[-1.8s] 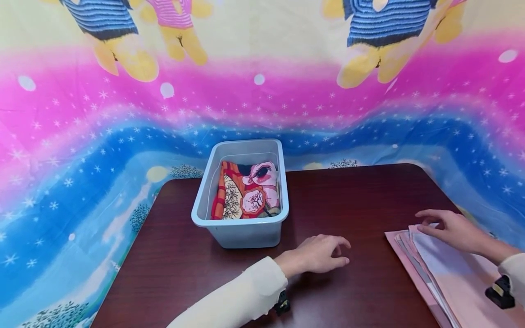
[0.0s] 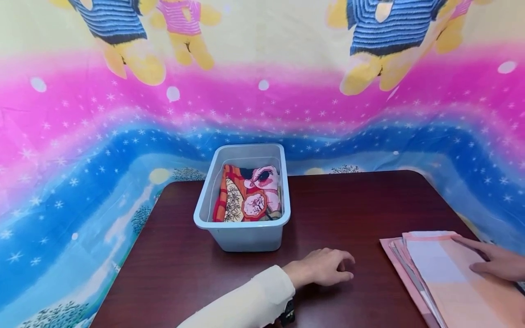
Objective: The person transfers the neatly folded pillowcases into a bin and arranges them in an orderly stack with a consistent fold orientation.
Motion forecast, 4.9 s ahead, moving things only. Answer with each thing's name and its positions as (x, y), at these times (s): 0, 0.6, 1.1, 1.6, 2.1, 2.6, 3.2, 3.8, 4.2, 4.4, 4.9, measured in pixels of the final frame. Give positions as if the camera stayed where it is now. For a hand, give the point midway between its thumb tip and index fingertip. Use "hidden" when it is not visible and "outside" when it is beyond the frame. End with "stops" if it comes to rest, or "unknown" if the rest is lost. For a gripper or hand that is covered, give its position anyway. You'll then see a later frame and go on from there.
stack of folded pink and peach checked pillowcases: hidden (422, 275) (400, 268) (390, 265) (392, 266) (383, 266) (379, 262) (374, 258) (369, 256) stops
left hand: (359, 271) (361, 275) (359, 265) (354, 256) (365, 259) (368, 256) (363, 264) (356, 259) (351, 258) (353, 258) (354, 262)

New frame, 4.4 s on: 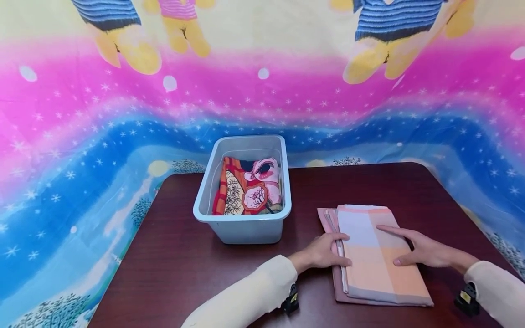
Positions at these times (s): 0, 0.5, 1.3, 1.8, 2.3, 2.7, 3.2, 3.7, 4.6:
stack of folded pink and peach checked pillowcases: (371, 251) (372, 253) (372, 252) (373, 253) (370, 249) (366, 245) (365, 241) (365, 231) (356, 213)
left hand: (354, 252) (356, 256) (356, 257) (355, 258) (352, 255) (349, 248) (347, 243) (346, 235) (334, 214)
right hand: (389, 242) (387, 245) (386, 244) (387, 243) (387, 238) (386, 233) (385, 228) (388, 219) (381, 200)

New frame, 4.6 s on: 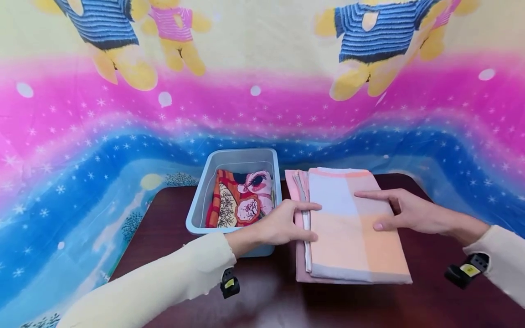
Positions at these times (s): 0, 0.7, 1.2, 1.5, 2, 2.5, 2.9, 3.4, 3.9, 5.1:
stack of folded pink and peach checked pillowcases: (345, 221) (316, 211) (294, 205) (282, 201) (263, 194) (248, 184) (239, 175) (237, 175) (239, 185) (240, 190)
left hand: (324, 222) (293, 210) (272, 203) (262, 200) (246, 195) (231, 185) (224, 176) (221, 177) (225, 188) (227, 195)
right hand: (368, 208) (337, 198) (315, 193) (304, 189) (287, 184) (271, 174) (262, 164) (258, 165) (261, 177) (262, 181)

